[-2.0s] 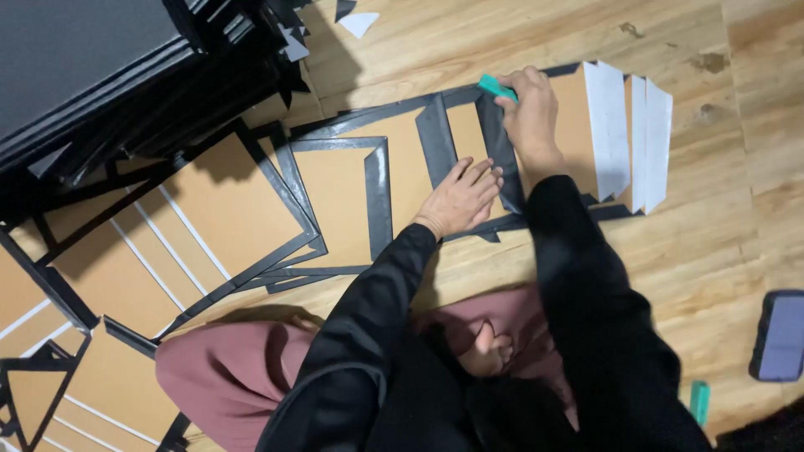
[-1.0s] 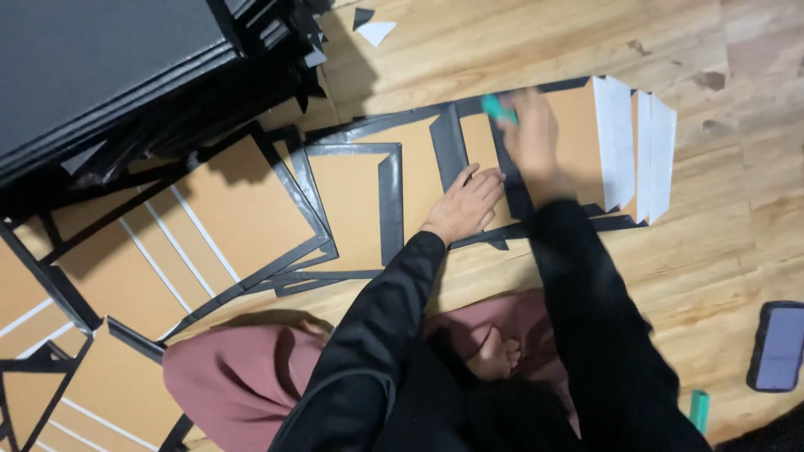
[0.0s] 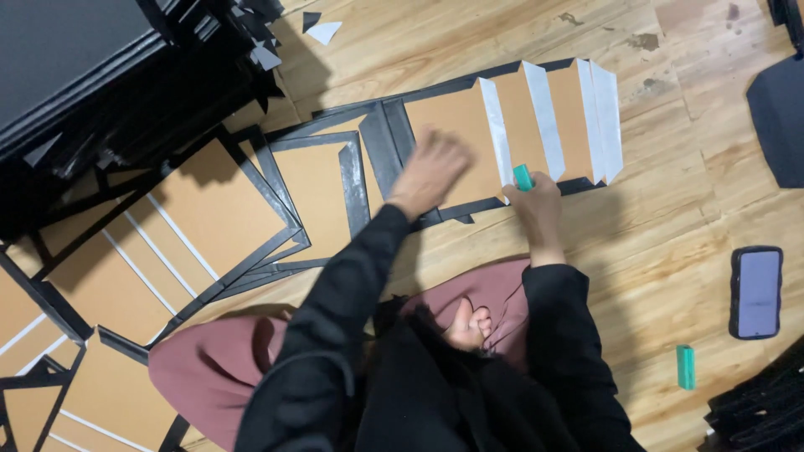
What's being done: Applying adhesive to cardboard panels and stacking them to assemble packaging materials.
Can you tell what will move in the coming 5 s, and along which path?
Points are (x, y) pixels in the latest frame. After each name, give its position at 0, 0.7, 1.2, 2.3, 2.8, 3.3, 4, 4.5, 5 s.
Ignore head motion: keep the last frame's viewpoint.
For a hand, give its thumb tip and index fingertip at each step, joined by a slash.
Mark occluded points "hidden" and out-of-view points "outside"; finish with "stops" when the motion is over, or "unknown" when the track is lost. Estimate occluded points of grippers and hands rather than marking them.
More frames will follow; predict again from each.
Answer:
green plastic scraper: (523, 178) (525, 156) (481, 91) (578, 159) (570, 150) (561, 155) (537, 122) (541, 140) (539, 207)
left hand: (445, 172)/(467, 159) (479, 187)/(494, 160) (475, 179)/(483, 163) (487, 157)/(496, 145) (544, 134)/(570, 122) (543, 141)/(546, 135) (513, 153)/(524, 143) (516, 158)/(518, 146) (506, 163)/(525, 138)
right hand: (510, 191)/(520, 190) (523, 165)/(531, 166) (480, 105)/(485, 89) (585, 147)/(572, 157) (556, 145)/(568, 155) (553, 162)/(552, 167) (527, 124)/(543, 118) (544, 154)/(549, 141) (535, 214)/(540, 200)

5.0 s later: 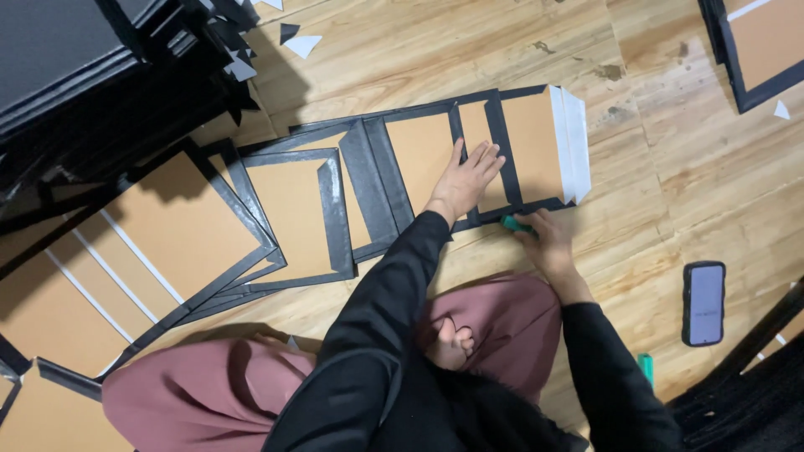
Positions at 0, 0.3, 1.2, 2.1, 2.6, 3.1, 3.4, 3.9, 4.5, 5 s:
green plastic scraper: (516, 225) (525, 138) (579, 204) (542, 198) (554, 209) (516, 115) (510, 127) (526, 184) (542, 149) (508, 144)
left hand: (484, 181)/(503, 158) (483, 188)/(503, 158) (516, 207)/(530, 178) (491, 202)/(521, 170) (495, 212)/(520, 182) (501, 208)/(510, 185) (503, 205)/(509, 186) (498, 204)/(510, 183) (496, 192)/(504, 184) (491, 194)/(508, 186)
right hand: (512, 231)/(517, 218) (515, 141)/(530, 137) (573, 185)/(575, 191) (517, 204)/(540, 199) (559, 200)/(547, 189) (512, 119)/(522, 118) (502, 138)/(513, 122) (520, 194)/(533, 190) (531, 147)/(555, 155) (515, 134)/(515, 133)

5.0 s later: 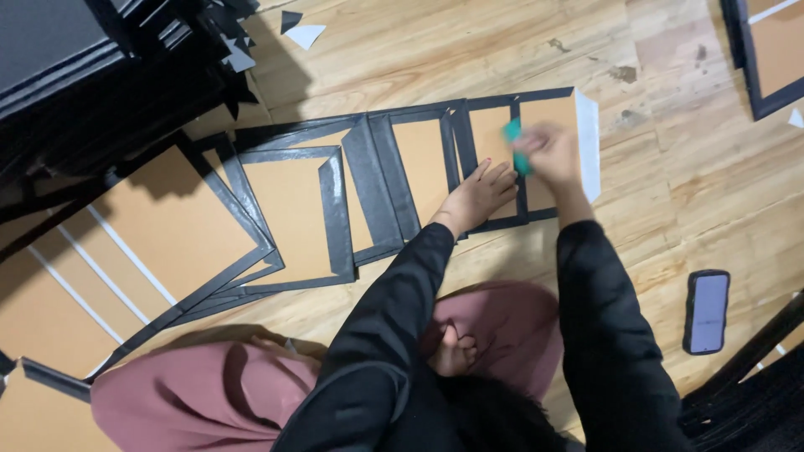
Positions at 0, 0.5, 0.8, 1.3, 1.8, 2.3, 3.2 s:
green plastic scraper: (516, 147) (558, 166) (610, 186) (609, 178) (577, 193) (617, 195) (580, 192)
left hand: (497, 199)/(515, 191) (493, 199)/(508, 189) (476, 212)/(492, 194) (486, 202)/(494, 188) (592, 159)/(615, 154) (559, 193)/(575, 164) (554, 179)/(561, 163)
right hand: (524, 137)/(524, 136) (560, 164)/(563, 162) (594, 176)/(600, 183) (584, 190)/(614, 183) (560, 205)/(571, 187) (625, 192)/(616, 180) (582, 201)/(588, 191)

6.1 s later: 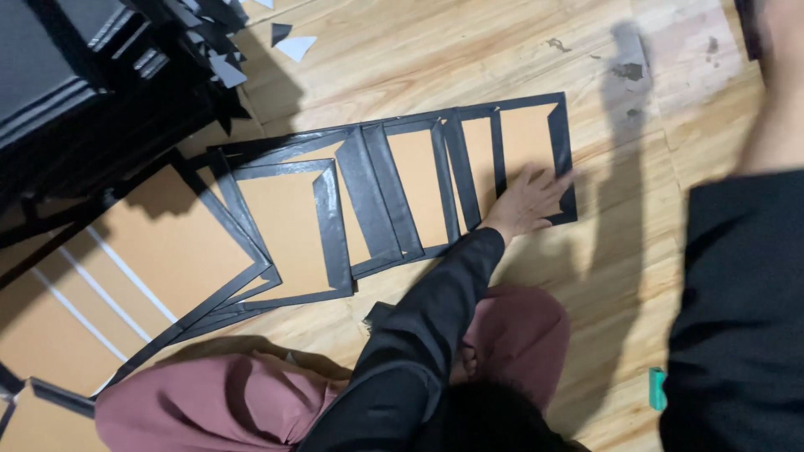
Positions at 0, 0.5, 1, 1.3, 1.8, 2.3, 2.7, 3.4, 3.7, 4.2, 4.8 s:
green plastic scraper: hidden (572, 130) (571, 154) (563, 145) (577, 116) (567, 196) (554, 226) (573, 265) stops
bunch of black-edged cardboard panels: (333, 220) (333, 220) (333, 220) (333, 220) (333, 220) (333, 220) (333, 220) (236, 223) (234, 211) (243, 213) (290, 207)
left hand: (551, 225)/(563, 187) (543, 219)/(550, 193) (541, 217)/(555, 194) (544, 214)/(555, 191) (562, 226)/(549, 186) (537, 224)/(519, 205) (422, 386)/(418, 350) (60, 367)/(12, 366) (55, 350)/(7, 350) (49, 357)/(26, 356) (77, 308)/(35, 316)
right hand: outside (566, 137)/(583, 128) (567, 166)/(579, 161) (563, 158)/(573, 155) (570, 134)/(584, 127) (562, 205)/(572, 195) (552, 238)/(564, 230) (338, 270)/(336, 267) (282, 257)/(302, 243) (249, 246)/(285, 224) (329, 249)/(373, 231)

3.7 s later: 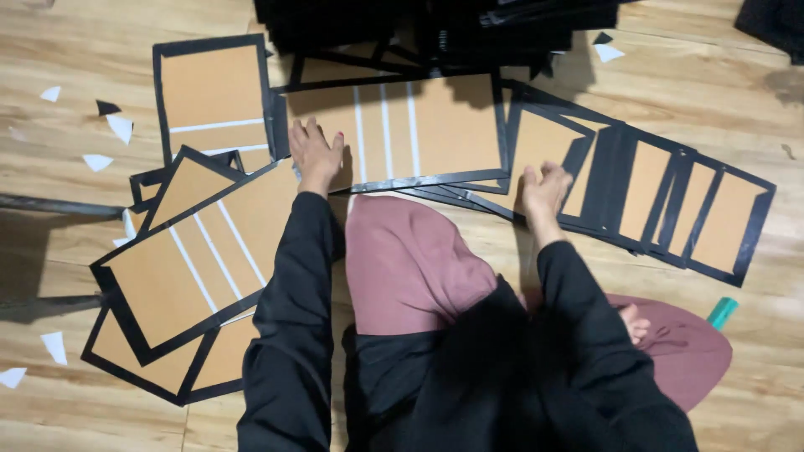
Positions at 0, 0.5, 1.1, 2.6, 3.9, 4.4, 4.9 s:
bunch of black-edged cardboard panels: (446, 141) (450, 145) (482, 161) (546, 179) (602, 199) (568, 217) (612, 197)
left hand: (343, 138)/(314, 120) (362, 133)/(330, 129) (377, 120)/(342, 111) (475, 121)/(445, 125) (557, 128)/(524, 124) (544, 162)/(512, 147) (535, 199)/(518, 184)
right hand: (529, 169)/(543, 170) (503, 151)/(530, 153) (556, 186)/(583, 196) (674, 198)/(696, 206) (760, 200)/(770, 230) (705, 246)/(717, 249) (763, 280)/outside

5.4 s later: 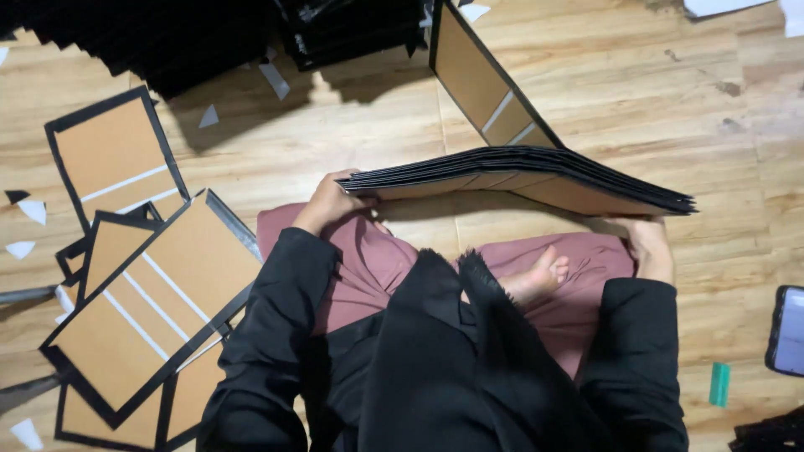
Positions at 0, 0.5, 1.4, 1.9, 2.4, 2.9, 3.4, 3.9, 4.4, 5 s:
bunch of black-edged cardboard panels: (509, 173) (518, 182) (484, 163) (476, 169) (471, 166) (473, 182) outside outside outside outside
left hand: (375, 201)/(374, 183) (461, 216)/(503, 127) (418, 169)/(424, 138) (338, 158)/(307, 115) (343, 165)/(326, 135) (378, 163)/(397, 153) outside outside outside outside/(257, 0)
right hand: (603, 217)/(619, 197) (603, 219)/(618, 195) (580, 196)/(596, 184) (582, 198)/(605, 177) (570, 213)/(586, 188) (568, 208)/(579, 212) unknown

